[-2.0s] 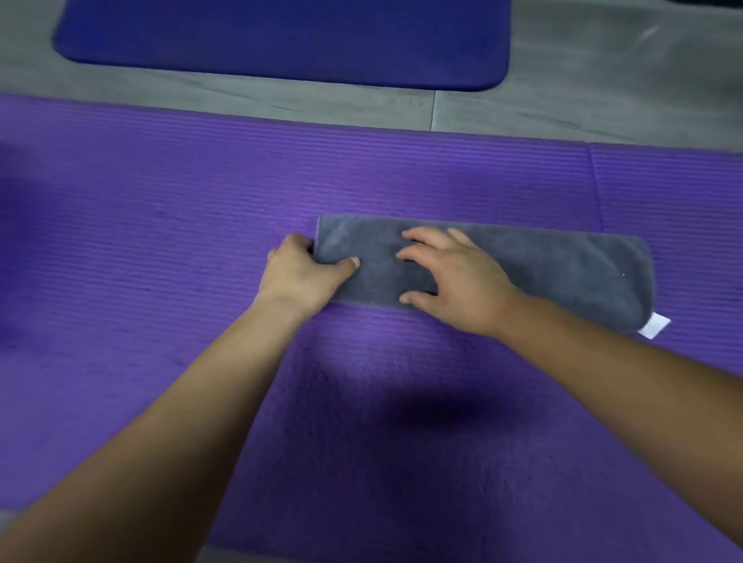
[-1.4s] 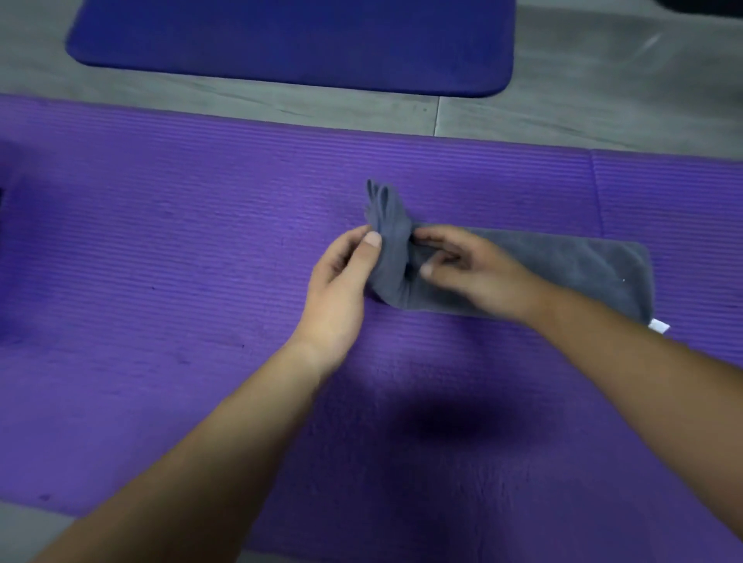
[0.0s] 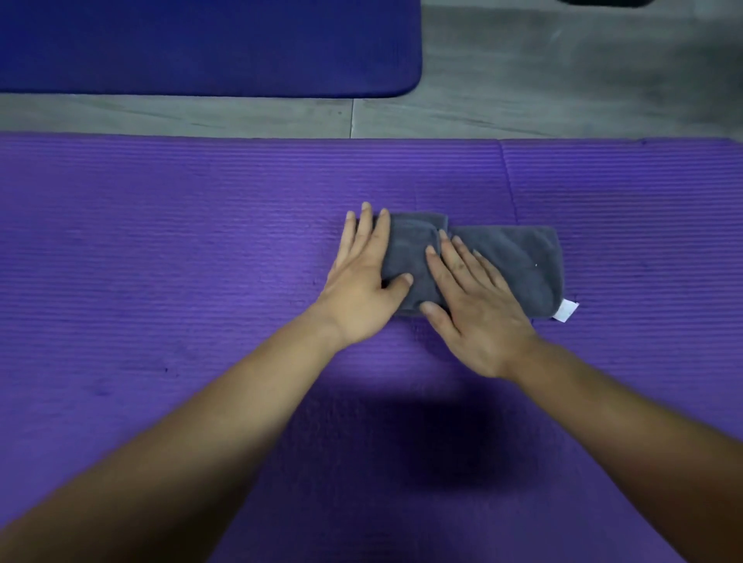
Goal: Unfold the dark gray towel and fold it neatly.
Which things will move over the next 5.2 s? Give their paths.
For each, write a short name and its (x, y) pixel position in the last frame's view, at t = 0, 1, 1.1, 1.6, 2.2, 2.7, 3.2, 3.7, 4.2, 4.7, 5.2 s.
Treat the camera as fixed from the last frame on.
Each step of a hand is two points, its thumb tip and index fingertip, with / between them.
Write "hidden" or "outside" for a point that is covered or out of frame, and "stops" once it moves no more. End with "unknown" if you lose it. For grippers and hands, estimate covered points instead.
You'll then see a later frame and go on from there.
dark gray towel: (447, 262) (532, 243) (549, 254) (537, 264) (527, 293) (524, 315) (493, 311) hidden hidden hidden hidden
left hand: (408, 277)/(383, 211) (544, 225)/(502, 208) (553, 226)/(541, 230) (532, 235)/(481, 219) (530, 260)/(481, 267) (544, 310)/(496, 303) (480, 300)/(431, 303) unknown
right hand: (426, 299)/(432, 246) (565, 223)/(525, 237) (573, 225)/(549, 241) (593, 232)/(569, 233) (537, 271)/(533, 249) (551, 283)/(537, 300) (537, 279)/(510, 287) unknown

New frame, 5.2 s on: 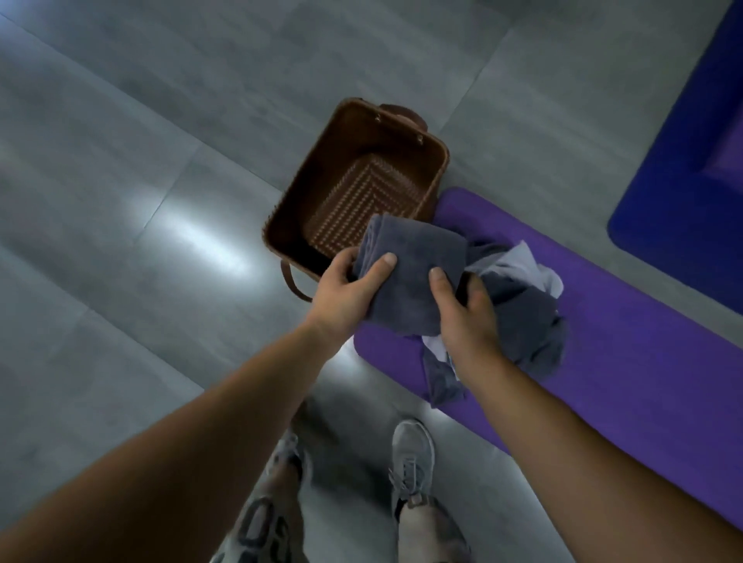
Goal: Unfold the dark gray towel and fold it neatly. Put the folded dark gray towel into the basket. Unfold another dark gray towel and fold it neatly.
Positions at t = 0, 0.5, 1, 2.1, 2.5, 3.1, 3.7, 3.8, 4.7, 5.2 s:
dark gray towel: (412, 275) (359, 178) (376, 179) stops
dark gray towel with white logo: (519, 319) (519, 319) (519, 319) (519, 319) (519, 319) (519, 319) (509, 320) (508, 318) (527, 349) (643, 453)
left hand: (395, 257)/(378, 252) (349, 161)/(341, 165) (366, 166)/(355, 183) (368, 169)/(349, 179) (360, 173)/(351, 170) (430, 216)/(430, 202) (479, 330)/(482, 308) (477, 333)/(481, 309) (568, 356)/(559, 356) outside
right hand: (434, 270)/(435, 267) (377, 176)/(381, 180) (384, 180)/(385, 184) (382, 180)/(389, 188) (375, 188)/(389, 186) (463, 302)/(481, 298) (516, 371)/(528, 354) (504, 367)/(519, 350) (543, 367)/(561, 386) outside

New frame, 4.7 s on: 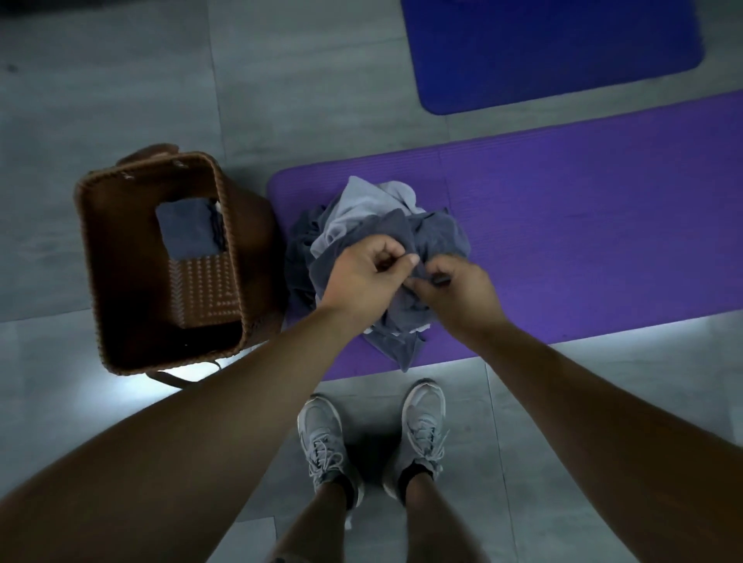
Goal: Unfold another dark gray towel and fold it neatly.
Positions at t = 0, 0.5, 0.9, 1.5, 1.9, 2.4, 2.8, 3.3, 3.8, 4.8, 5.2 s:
dark gray towel with white logo: (401, 273) (527, 282) (697, 246) outside (711, 211) (689, 185) (709, 173) (692, 171) (709, 175) (720, 167) (735, 175)
left hand: (413, 259)/(405, 265) (633, 211)/(627, 224) outside outside outside outside (726, 107)/(725, 115) (672, 133)/(668, 141) outside outside outside
right hand: (410, 283)/(431, 289) (667, 232)/(659, 251) outside outside outside outside outside outside outside outside outside

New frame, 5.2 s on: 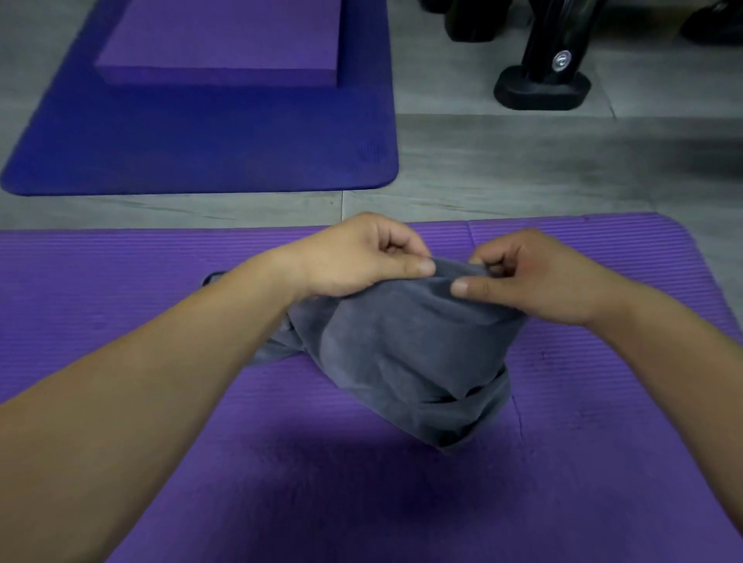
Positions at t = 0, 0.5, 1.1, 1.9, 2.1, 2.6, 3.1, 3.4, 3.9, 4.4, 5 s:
dark gray towel with white logo: (389, 342) (394, 324) (432, 339) (408, 323) (416, 324) (430, 340) (444, 349) (454, 354) (440, 368) (372, 367) (324, 351)
left hand: (427, 268)/(429, 272) (354, 241)/(347, 250) (529, 265)/(515, 272) (541, 343)/(513, 309) (542, 367)/(513, 327) (514, 479)/(490, 448) (454, 342)/(431, 299) (467, 327)/(453, 285) (262, 291)/(245, 285) (178, 285)/(174, 302) (145, 289)/(147, 301)
right hand: (443, 281)/(471, 299) (528, 253)/(548, 262) (589, 273)/(569, 261) (600, 383)/(608, 409) (626, 398)/(617, 419) (632, 421)/(648, 416) (546, 399)/(552, 354) (536, 355)/(541, 321) (369, 293)/(379, 282) (211, 285)/(226, 276) (190, 260)/(195, 267)

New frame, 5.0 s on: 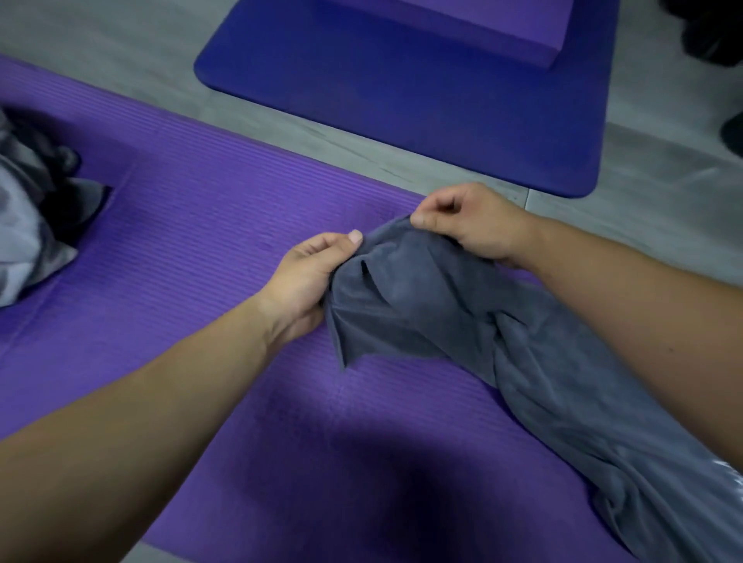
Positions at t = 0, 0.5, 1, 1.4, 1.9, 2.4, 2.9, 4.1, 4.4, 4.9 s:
dark gray towel with white logo: (546, 371) (529, 354) (509, 357) (481, 357) (467, 350) (431, 370) (399, 385) (429, 382) (429, 386) (442, 397)
left hand: (361, 236)/(360, 250) (333, 288)/(343, 290) (278, 218)/(292, 232) (284, 229)/(293, 229) (239, 301)/(266, 300) (208, 403)/(223, 398) (126, 454)/(145, 448) (240, 327)/(228, 294) (289, 328)/(272, 282) (363, 339)/(343, 286)
right hand: (410, 221)/(411, 230) (401, 192)/(400, 204) (387, 218)/(397, 211) (265, 214)/(278, 216) (245, 163)/(256, 181) (220, 176)/(238, 201) (216, 197)/(239, 211) (406, 257)/(420, 258) (410, 253)/(425, 252) (506, 269)/(510, 269)

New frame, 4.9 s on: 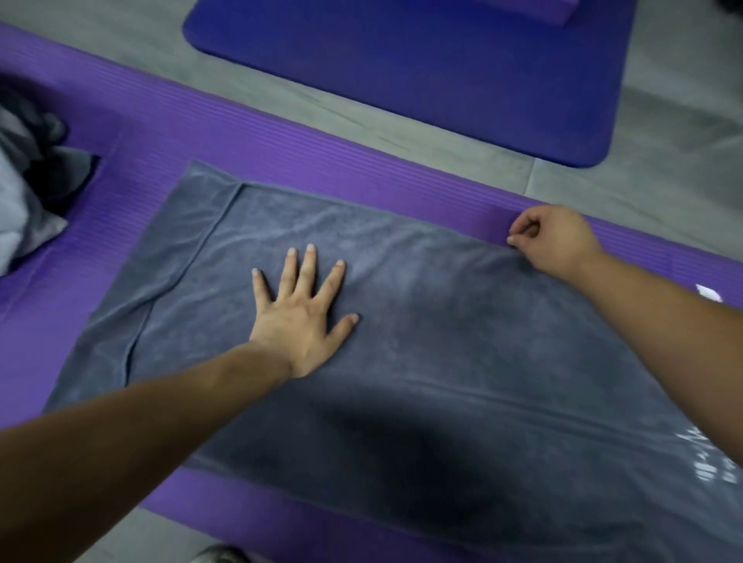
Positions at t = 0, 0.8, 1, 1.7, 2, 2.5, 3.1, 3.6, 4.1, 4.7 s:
dark gray towel with white logo: (435, 371) (400, 379) (352, 377) (308, 368) (305, 361) (289, 377) (505, 462) (590, 424) (648, 432) (638, 430)
left hand: (355, 312)/(335, 259) (58, 356)/(44, 359) (82, 390)/(55, 385) (69, 408)/(60, 409) (62, 431)/(54, 419) (64, 402)/(79, 398) outside outside outside outside
right hand: (506, 242)/(510, 242) (259, 229)/(262, 224) (202, 172)/(206, 168) (180, 170)/(200, 164) (182, 152)/(192, 155) (196, 85)/(217, 105) (511, 187)/(508, 184) (676, 266)/(676, 258) outside outside

